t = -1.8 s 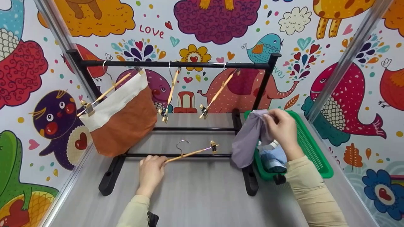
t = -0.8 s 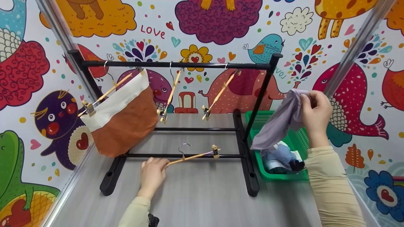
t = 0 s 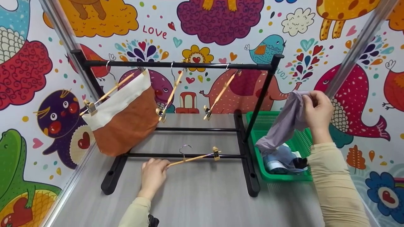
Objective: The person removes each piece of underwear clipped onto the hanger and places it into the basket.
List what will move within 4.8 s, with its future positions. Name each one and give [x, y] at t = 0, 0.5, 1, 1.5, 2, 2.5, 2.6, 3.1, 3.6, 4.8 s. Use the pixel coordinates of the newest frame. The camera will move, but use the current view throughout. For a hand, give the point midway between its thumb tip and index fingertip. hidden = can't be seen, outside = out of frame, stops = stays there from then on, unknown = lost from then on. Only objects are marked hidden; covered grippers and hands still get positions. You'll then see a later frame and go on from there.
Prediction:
lavender underwear: [285, 122] [282, 129] [282, 135] [278, 141] [278, 144] [280, 148] stops
wooden clip hanger: [185, 161] [185, 162] [185, 162] [185, 163] [185, 162] [184, 162] [184, 162] [182, 162] [179, 160] [170, 157]
left hand: [169, 168] [169, 170] [169, 170] [169, 171] [169, 170] [168, 170] [168, 170] [167, 170] [164, 169] [155, 167]
right hand: [306, 98] [298, 108] [293, 122] [290, 133] [291, 140] [290, 140] [289, 140] [285, 138] [283, 138] [267, 144]

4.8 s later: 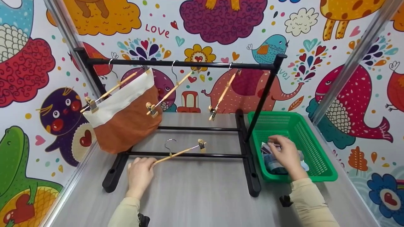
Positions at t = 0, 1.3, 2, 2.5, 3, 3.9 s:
wooden clip hanger: [171, 156] [160, 145] [152, 135] [146, 126] [142, 117] [141, 102]
left hand: [156, 165] [145, 157] [135, 147] [129, 137] [125, 129] [124, 113]
right hand: [268, 144] [249, 151] [242, 157] [238, 158] [235, 159] [230, 163]

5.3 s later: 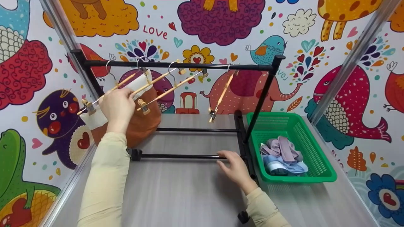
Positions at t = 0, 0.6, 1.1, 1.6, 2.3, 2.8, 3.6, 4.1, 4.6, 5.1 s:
orange and white underwear: [139, 121] [139, 121] [139, 121] [139, 121] [139, 121] [139, 121] [139, 121] [128, 117] [129, 118] [132, 115]
left hand: [133, 96] [136, 99] [137, 100] [137, 98] [123, 91] [107, 90] [99, 102] [99, 107] [100, 106] [93, 106]
right hand: [217, 160] [212, 156] [211, 152] [206, 147] [200, 147] [195, 153] [193, 160] [191, 161] [184, 156] [181, 153]

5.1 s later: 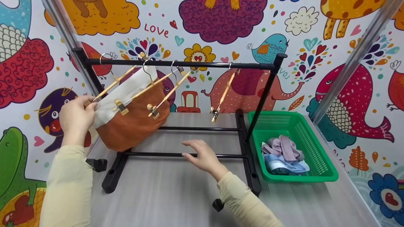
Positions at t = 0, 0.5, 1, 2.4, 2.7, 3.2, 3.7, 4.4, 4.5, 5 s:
orange and white underwear: [133, 113] [134, 131] [150, 144] [181, 157] [188, 158] [197, 159] [204, 159] [208, 159] [208, 159] [212, 160]
wooden clip hanger: [116, 81] [122, 109] [144, 133] [180, 155] [188, 157] [199, 161] [206, 159] [210, 156] stops
left hand: [95, 104] [102, 127] [120, 149] [155, 163] [164, 164] [175, 167] [182, 165] [187, 161] stops
right hand: [182, 152] [184, 152] [190, 149] [214, 153] [222, 155] [233, 160] [241, 157] [246, 154] [246, 154] [247, 150]

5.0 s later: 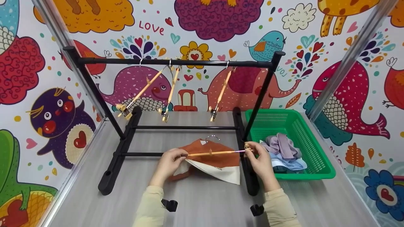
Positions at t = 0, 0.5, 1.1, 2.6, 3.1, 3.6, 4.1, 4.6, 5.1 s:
orange and white underwear: [210, 161] [211, 160] [212, 161] [212, 162] [211, 163] [211, 162] [204, 168] stops
wooden clip hanger: [210, 153] [212, 151] [213, 153] [216, 153] [217, 153] [217, 153] [218, 148] stops
left hand: [187, 159] [188, 157] [190, 158] [191, 154] [190, 153] [189, 153] [188, 147] stops
right hand: [245, 149] [246, 146] [233, 148] [230, 155] [230, 154] [229, 154] [230, 151] stops

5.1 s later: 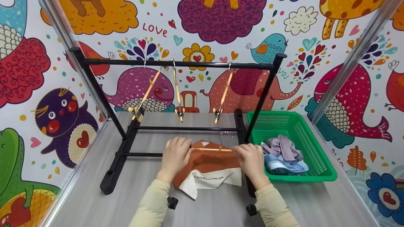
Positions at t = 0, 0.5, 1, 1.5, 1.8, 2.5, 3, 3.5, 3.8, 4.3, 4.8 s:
wooden clip hanger: [220, 149] [218, 150] [217, 152] [216, 153] [215, 152] [213, 153] [206, 151] [197, 151] [194, 150] [190, 152] [189, 152]
left hand: [193, 148] [200, 151] [200, 154] [199, 155] [199, 156] [197, 157] [190, 156] [180, 156] [177, 156] [174, 158] [173, 158]
right hand: [233, 152] [230, 153] [230, 154] [229, 155] [228, 154] [220, 158] [216, 162] [210, 167] [208, 171] [208, 174] [212, 177]

